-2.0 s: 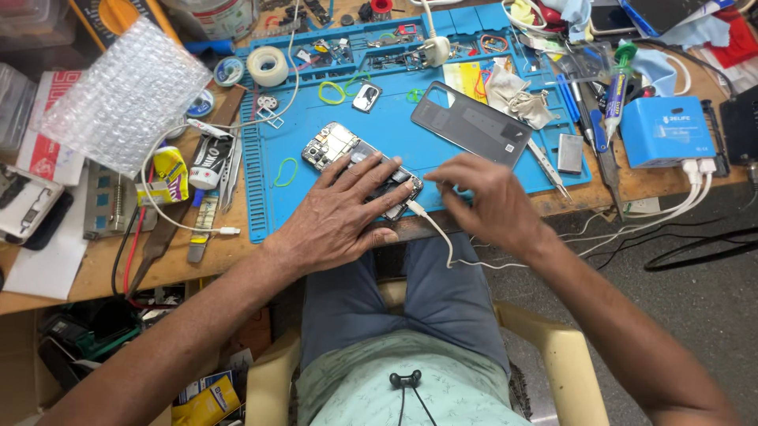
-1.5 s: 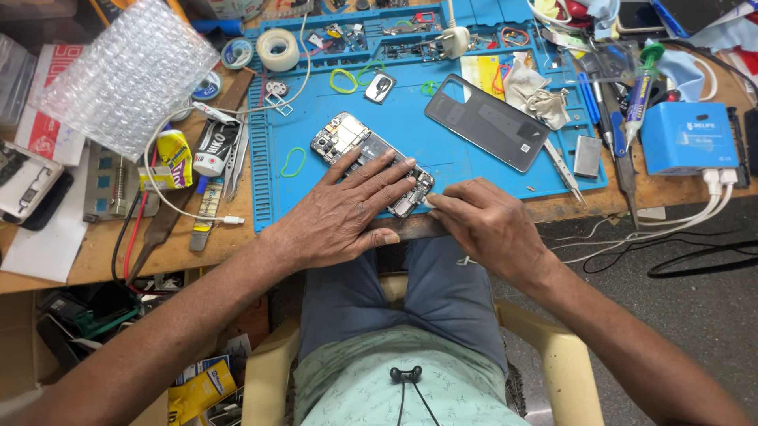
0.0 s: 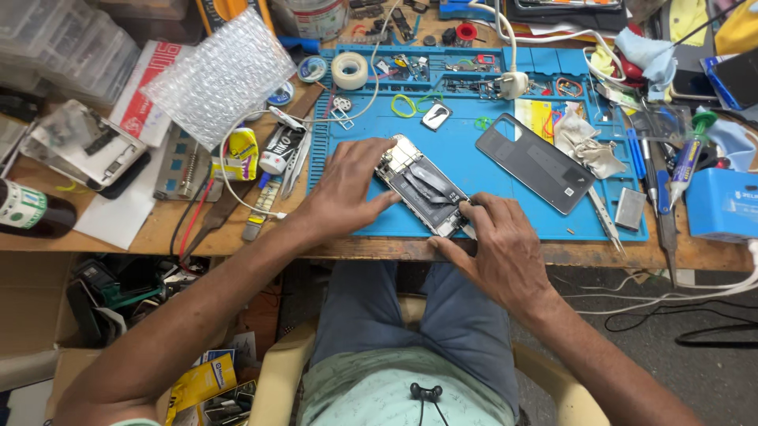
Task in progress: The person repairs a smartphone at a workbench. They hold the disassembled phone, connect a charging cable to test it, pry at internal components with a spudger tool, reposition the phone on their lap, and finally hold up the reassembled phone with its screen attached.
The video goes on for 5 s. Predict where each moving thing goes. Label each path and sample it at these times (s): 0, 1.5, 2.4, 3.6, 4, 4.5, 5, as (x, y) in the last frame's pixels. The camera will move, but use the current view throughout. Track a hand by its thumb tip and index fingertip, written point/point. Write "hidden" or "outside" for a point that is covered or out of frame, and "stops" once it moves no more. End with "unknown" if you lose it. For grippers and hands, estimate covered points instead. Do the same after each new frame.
opened smartphone: (423, 186) (452, 295) (525, 305) (537, 301) stops
white charging cable: (580, 297) (599, 391) (631, 391) (636, 406) (640, 411) (641, 405) (639, 404)
left hand: (395, 194)/(391, 139) (470, 285)/(463, 261) (549, 292)/(550, 275) (563, 292)/(563, 273) stops
right hand: (437, 244)/(466, 209) (494, 337)/(493, 314) (537, 347)/(530, 327) (548, 345)/(542, 323) stops

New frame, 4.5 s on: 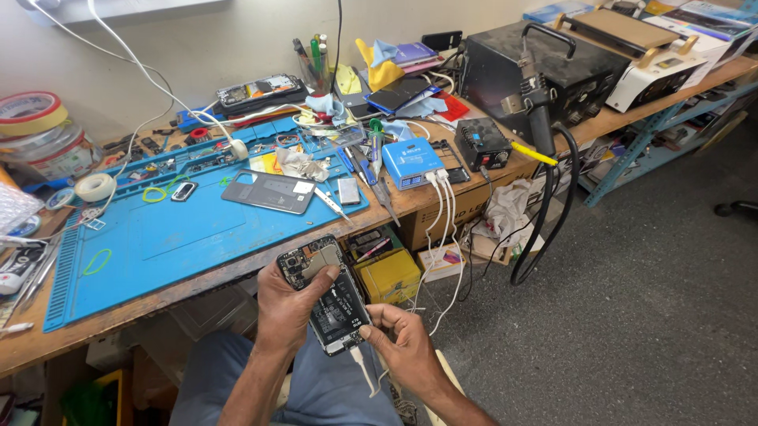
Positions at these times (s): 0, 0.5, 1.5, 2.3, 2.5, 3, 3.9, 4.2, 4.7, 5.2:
opened smartphone: (324, 295) (324, 296) (338, 295) (345, 308) (349, 300) (347, 289) (307, 290) (308, 297) (322, 296) (357, 286)
white charging cable: (431, 331) (429, 332) (431, 320) (420, 315) (423, 305) (430, 304) (414, 317) (415, 324) (413, 324) (422, 306)
left hand: (334, 271)/(328, 257) (333, 272)/(326, 258) (346, 272)/(340, 260) (355, 279)/(351, 272) (358, 270)/(351, 257) (343, 261)/(346, 248) (238, 270)/(309, 236) (244, 273)/(299, 240) (261, 283)/(303, 240) (339, 273)/(327, 257)
right hand: (360, 331)/(354, 318) (359, 332)/(354, 318) (368, 335)/(363, 324) (380, 342)/(373, 332) (380, 342)/(380, 336) (381, 328)/(374, 313) (364, 330)/(358, 312) (350, 352)/(353, 313) (355, 355)/(353, 321) (360, 332)/(358, 319)

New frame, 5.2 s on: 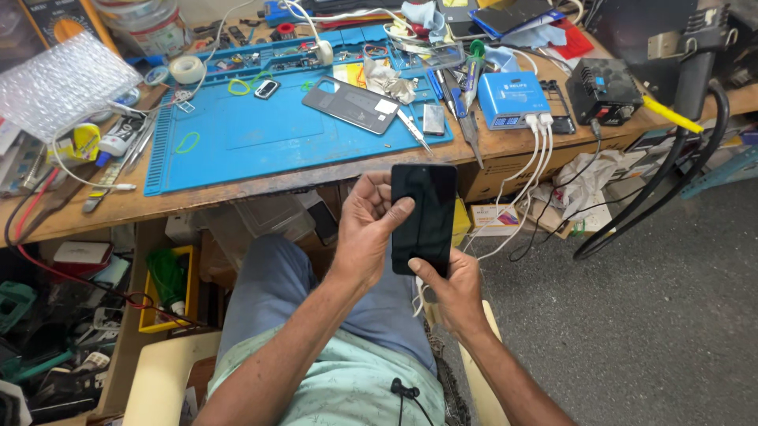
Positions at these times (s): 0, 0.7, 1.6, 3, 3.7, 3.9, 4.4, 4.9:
opened smartphone: (423, 220) (411, 338) (394, 311) (395, 315) (391, 318) stops
white charging cable: (486, 254) (491, 236) (497, 230) (496, 243) stops
left hand: (411, 202)/(402, 184) (391, 347)/(390, 336) (401, 287)/(407, 263) (404, 276)/(400, 276) (398, 276)/(398, 279) (398, 278)/(398, 281) (400, 286)/(401, 285) (392, 284)/(394, 290)
right hand: (413, 264)/(413, 253) (429, 286)/(450, 273) (458, 261)/(447, 243) (424, 276)/(421, 266) (419, 276)/(417, 267) (424, 268)/(424, 269) (423, 269)/(424, 275) (420, 276)/(418, 265)

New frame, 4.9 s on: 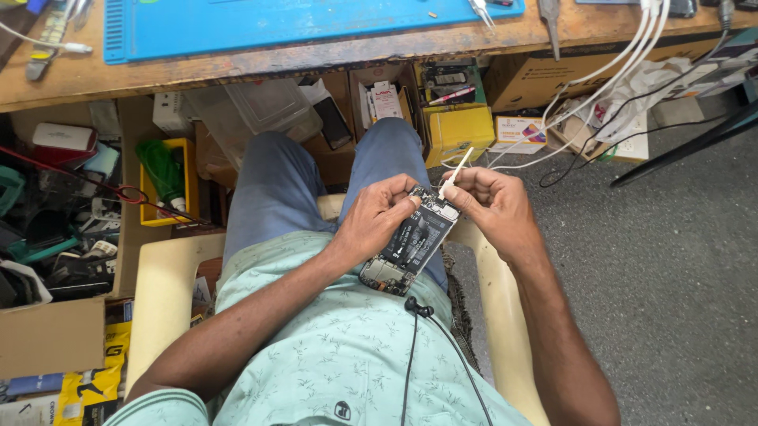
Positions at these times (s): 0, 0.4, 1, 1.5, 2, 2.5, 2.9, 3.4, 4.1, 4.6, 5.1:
opened smartphone: (410, 241) (397, 226) (397, 223) (400, 230) (398, 235) (480, 165) (467, 164) (454, 207) (418, 172) (431, 178) (431, 178)
white charging cable: (539, 160) (531, 163) (503, 176) (538, 160) (507, 175) (575, 172) (553, 171) (555, 166) (532, 163) (531, 163) (531, 155)
left hand: (414, 200)/(415, 206) (405, 170)/(414, 178) (402, 161)/(404, 175) (409, 170)/(419, 180) (409, 191)/(409, 183) (438, 189)/(430, 172) (434, 190)/(431, 185) (422, 168)/(449, 140) (410, 144)/(410, 98) (424, 155)/(421, 110) (422, 156)/(420, 112)
right hand: (448, 193)/(445, 180) (449, 204)/(434, 186) (406, 246)/(381, 238) (396, 253)/(377, 239) (390, 257)/(390, 239) (474, 159)/(477, 148) (460, 159)/(460, 144) (437, 231)/(443, 203) (463, 199)/(464, 171) (438, 213)/(428, 217) (438, 212)/(429, 217)

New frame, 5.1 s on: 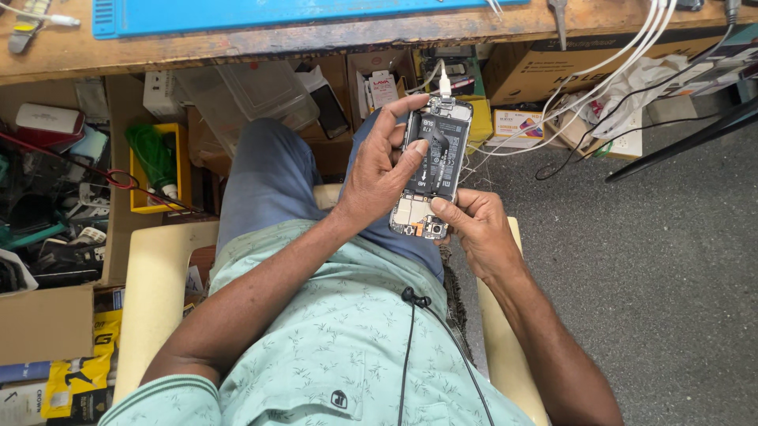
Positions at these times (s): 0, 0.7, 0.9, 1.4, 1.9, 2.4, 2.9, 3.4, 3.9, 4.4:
white charging cable: (533, 147) (534, 150) (537, 151) (515, 154) (527, 155) (516, 153) (547, 156) (549, 149) (538, 154) (536, 153)
left hand: (423, 145)/(422, 100) (427, 150)/(426, 104) (423, 154)/(422, 110) (419, 152)/(420, 109) (429, 158)/(430, 115) (434, 153)/(439, 115) (435, 131)/(428, 95) (437, 118)/(440, 107) (435, 103)/(434, 89) (429, 112)/(426, 94)
right hand: (437, 203)/(428, 208) (430, 208)/(422, 201) (429, 208)/(422, 204) (422, 204)/(414, 202) (419, 211)/(414, 198) (422, 208)/(417, 199) (417, 212)/(413, 204) (411, 211)/(407, 205) (423, 203)/(414, 201) (419, 201)/(417, 205)

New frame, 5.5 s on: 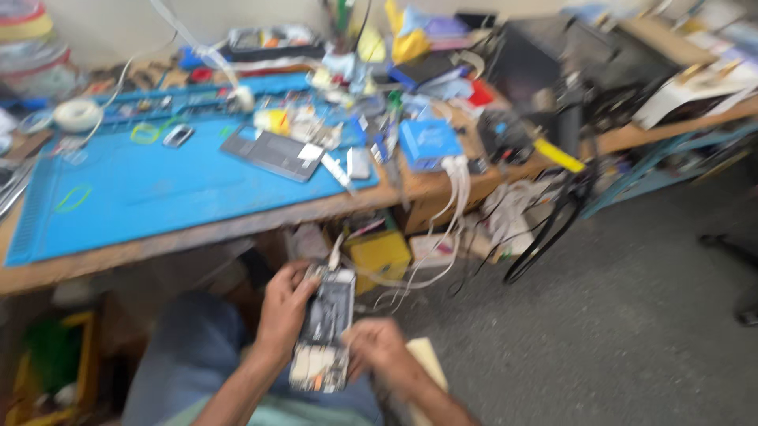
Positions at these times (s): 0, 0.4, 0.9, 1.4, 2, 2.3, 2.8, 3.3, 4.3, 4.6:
opened smartphone: (323, 329) (315, 352) (312, 366) (314, 381) (315, 382) (315, 381) (318, 384) stops
white charging cable: (415, 285) (434, 283) (439, 270) (437, 282) (424, 284) (426, 283) (420, 273) (428, 285) (420, 280) (421, 281)
left hand: (320, 271)/(324, 258) (330, 292)/(339, 282) (331, 325)/(337, 307) (331, 342)/(339, 323) (332, 342)/(336, 329) (332, 342)/(339, 330) (332, 348)/(341, 328) (335, 340)/(341, 333) (338, 348)/(344, 333) (338, 343)/(338, 337)
right hand: (345, 336)/(343, 344) (367, 326)/(349, 300) (369, 318)/(369, 310) (367, 326)/(371, 324) (357, 335)/(356, 322) (360, 335)/(360, 322) (363, 339)/(356, 331) (363, 337)/(358, 325) (371, 350)/(360, 335) (368, 351)/(364, 333)

